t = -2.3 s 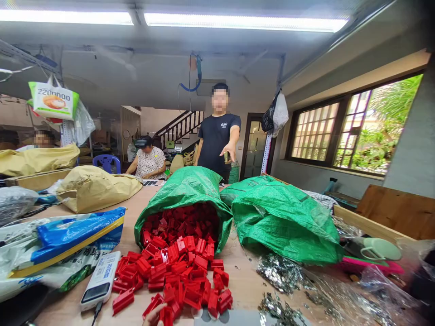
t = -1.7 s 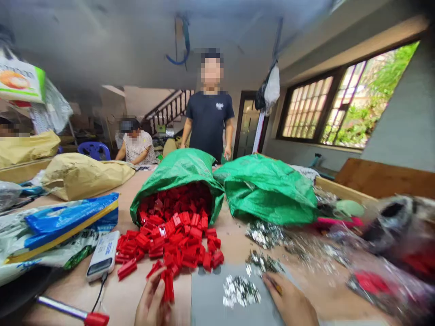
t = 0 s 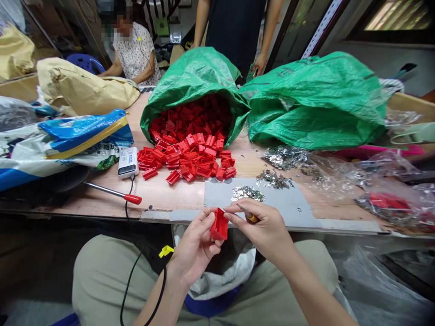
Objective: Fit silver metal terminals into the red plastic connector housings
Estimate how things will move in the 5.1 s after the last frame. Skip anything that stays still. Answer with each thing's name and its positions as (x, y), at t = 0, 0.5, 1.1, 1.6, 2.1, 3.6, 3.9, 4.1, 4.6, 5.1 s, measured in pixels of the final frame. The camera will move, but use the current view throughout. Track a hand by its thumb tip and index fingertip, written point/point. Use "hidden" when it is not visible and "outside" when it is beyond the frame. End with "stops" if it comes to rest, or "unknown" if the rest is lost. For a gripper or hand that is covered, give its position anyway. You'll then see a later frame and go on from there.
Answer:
red plastic connector housing: (219, 225) (225, 232) (222, 229) (221, 227) (220, 225) hidden hidden (222, 221) (215, 205) (213, 205)
small yellow-handled screwdriver: (249, 216) (252, 223) (248, 213) (242, 211) (240, 209) hidden hidden (248, 224) (254, 205) (247, 200)
left hand: (214, 214)/(216, 211) (221, 220)/(224, 216) (219, 217)/(220, 215) (218, 215)/(219, 214) (216, 213)/(218, 211) (240, 180)/(246, 172) unknown
right hand: (226, 212)/(224, 213) (231, 217)/(227, 215) (227, 221)/(230, 219) (228, 214)/(231, 220) (228, 219)/(228, 219) unknown

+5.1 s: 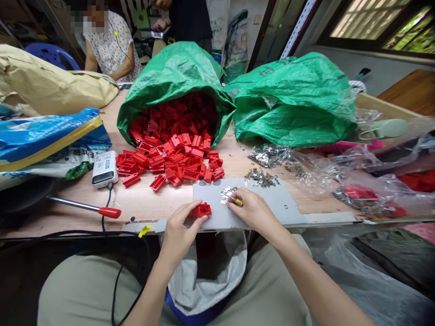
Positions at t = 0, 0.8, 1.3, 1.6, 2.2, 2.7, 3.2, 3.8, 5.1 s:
small yellow-handled screwdriver: (237, 201) (220, 203) (219, 201) (221, 199) (227, 212) (230, 215) (229, 214) (226, 214) hidden
left hand: (205, 216)/(203, 201) (207, 217)/(209, 201) (207, 216)/(209, 200) (206, 216)/(208, 199) (206, 215)/(211, 199) (208, 216)/(213, 200) stops
right hand: (231, 203)/(231, 203) (212, 208)/(217, 200) (212, 206)/(217, 199) (214, 201)/(218, 199) (223, 211)/(215, 208) (225, 214)/(217, 211) (224, 213)/(216, 212) (222, 212)/(212, 213) (221, 215)/(219, 217)

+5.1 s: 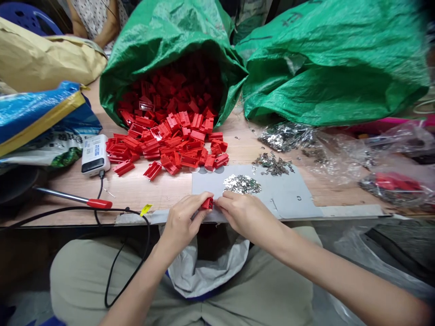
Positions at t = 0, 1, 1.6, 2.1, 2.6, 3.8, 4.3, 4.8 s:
red plastic connector housing: (207, 204) (201, 202) (206, 202) (207, 201) (207, 201) (201, 212) (198, 211) (196, 210)
small yellow-handled screwdriver: hidden (236, 209) (229, 208) (228, 208) hidden (246, 232) hidden hidden
left hand: (209, 209)/(214, 195) (202, 208)/(206, 196) (207, 208)/(213, 193) (207, 208)/(214, 193) (208, 208)/(214, 194) (189, 204)/(201, 207) unknown
right hand: (223, 206)/(221, 209) (226, 208)/(221, 203) (222, 206)/(213, 206) (223, 206)/(214, 206) (222, 206)/(216, 207) (221, 220)/(217, 204) unknown

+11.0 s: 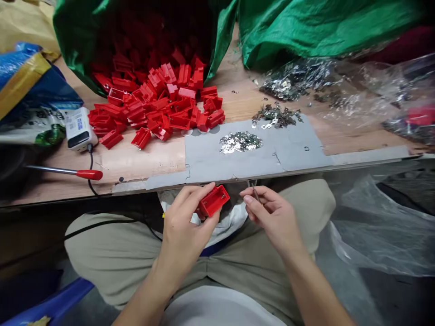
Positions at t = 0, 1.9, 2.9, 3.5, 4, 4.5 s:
red plastic connector housing: (214, 201) hidden hidden hidden (164, 145) (186, 153)
small yellow-handled screwdriver: (256, 196) hidden hidden hidden (243, 123) (232, 145)

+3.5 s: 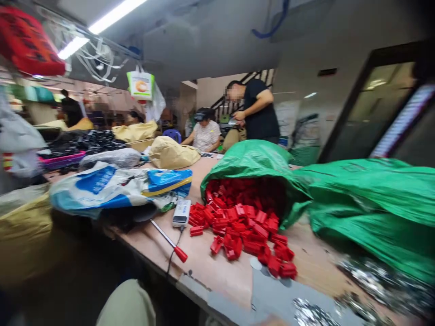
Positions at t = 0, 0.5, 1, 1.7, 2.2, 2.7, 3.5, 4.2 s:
red plastic connector housing: hidden (270, 298) (280, 315) outside outside outside (260, 325) (262, 317)
small yellow-handled screwdriver: hidden outside outside outside outside outside outside (299, 325)

